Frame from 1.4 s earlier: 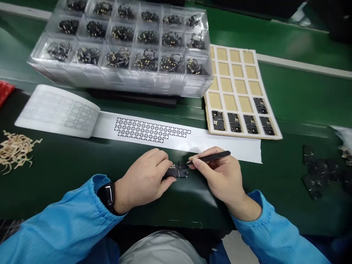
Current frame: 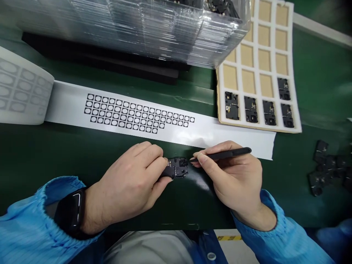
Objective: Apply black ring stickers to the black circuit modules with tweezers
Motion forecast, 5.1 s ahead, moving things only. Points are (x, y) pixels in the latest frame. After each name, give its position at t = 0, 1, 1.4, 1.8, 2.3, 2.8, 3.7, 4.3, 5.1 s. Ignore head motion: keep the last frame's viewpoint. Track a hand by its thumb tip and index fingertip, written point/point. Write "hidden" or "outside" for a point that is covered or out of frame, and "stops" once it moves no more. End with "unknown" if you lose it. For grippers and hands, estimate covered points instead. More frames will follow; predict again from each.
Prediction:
left hand: (166, 173)/(167, 167) (164, 174)/(165, 169) (164, 173)/(164, 169) (164, 173)/(165, 169) (164, 173)/(164, 169) (164, 174)/(164, 171) stops

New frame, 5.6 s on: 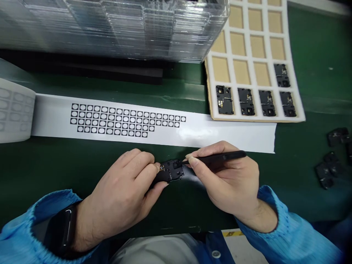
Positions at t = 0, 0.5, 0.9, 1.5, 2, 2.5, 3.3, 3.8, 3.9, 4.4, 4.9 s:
black tweezers: (215, 158) (215, 160) (217, 175) (214, 192) (211, 195) (217, 201) (218, 187) (218, 186) (217, 182) (221, 181) (216, 181)
left hand: (160, 178)/(158, 175) (160, 179)/(158, 177) (160, 179)/(158, 176) (162, 178)/(161, 175) (162, 180)/(178, 167) (160, 182)/(177, 167) (160, 181)/(178, 169) (163, 180)/(176, 170) stops
right hand: (190, 161)/(195, 157) (191, 163)/(195, 158) (190, 170)/(195, 169) (190, 180)/(189, 182) (191, 182)/(186, 181) (197, 183)/(188, 182) (196, 178)/(191, 178) (194, 176)/(193, 177) (194, 175)/(193, 175) (194, 174)/(197, 175) (193, 175)/(193, 175)

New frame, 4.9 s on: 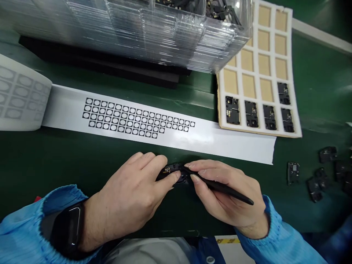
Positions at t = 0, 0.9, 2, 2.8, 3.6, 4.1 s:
black tweezers: (221, 187) (229, 180) (223, 200) (222, 200) (237, 180) (211, 157)
black circuit module: (174, 172) (173, 173) (176, 171) (178, 171) (180, 170) (172, 164)
left hand: (163, 179)/(178, 173) (160, 182)/(176, 175) (177, 190)/(181, 177) (177, 190)/(181, 177) (181, 193)/(184, 172) (166, 171)/(171, 158)
right hand: (196, 179)/(199, 179) (201, 174)/(206, 171) (199, 186)/(195, 183) (197, 185)/(195, 183) (209, 169)/(218, 170) (194, 156)/(198, 153)

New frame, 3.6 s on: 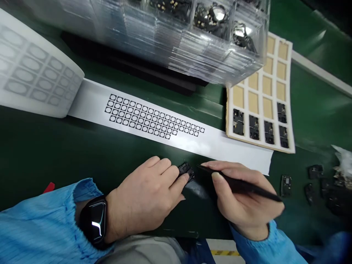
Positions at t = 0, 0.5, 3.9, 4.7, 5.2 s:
black tweezers: (240, 185) (216, 163) (289, 174) (219, 163) (215, 174)
black circuit module: (184, 172) (177, 166) hidden hidden hidden
black circuit module: (286, 186) (286, 186) (268, 167) (198, 174) (196, 175)
left hand: (183, 194)/(188, 175) (170, 172)/(176, 159) unknown
right hand: (213, 174)/(224, 174) (199, 159)/(204, 158) (258, 161)/(262, 160) (202, 171)/(201, 157) (204, 172)/(202, 162)

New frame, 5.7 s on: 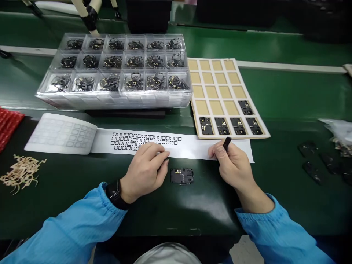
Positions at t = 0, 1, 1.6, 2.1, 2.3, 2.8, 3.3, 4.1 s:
black tweezers: (225, 145) (202, 142) (202, 142) (201, 143) (202, 142) (203, 141) (220, 156) (218, 164)
black ring sticker: (176, 143) (176, 143) (176, 143) (176, 143) (176, 143) (175, 144) (191, 165) (190, 169)
left hand: (168, 162)/(174, 154) (175, 158)/(180, 147) (175, 159)/(180, 147) (173, 160)/(181, 147) (174, 160)/(181, 147) (174, 161)/(183, 151) (180, 176)/(183, 167) (180, 187)/(186, 175)
right hand: (215, 145)/(211, 155) (188, 144)/(189, 142) (188, 144)/(188, 142) (187, 144)/(186, 143) (188, 143)/(188, 141) (189, 143)/(191, 140) (204, 160)/(208, 155) (201, 166)/(207, 164)

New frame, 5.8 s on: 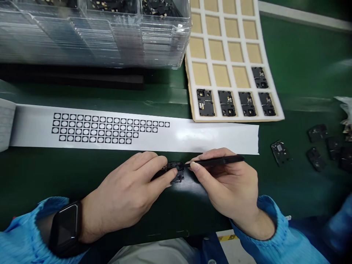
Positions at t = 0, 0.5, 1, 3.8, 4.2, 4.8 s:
black tweezers: (215, 161) (211, 200) (217, 189) (224, 146) (274, 140) (215, 148)
black circuit module: (280, 152) (280, 152) (280, 152) (280, 152) (265, 140) (192, 173)
right hand: (193, 165)/(199, 160) (194, 185)/(191, 182) (195, 181)/(193, 178) (209, 142)/(208, 133) (264, 135)/(269, 132) (189, 154)/(191, 151)

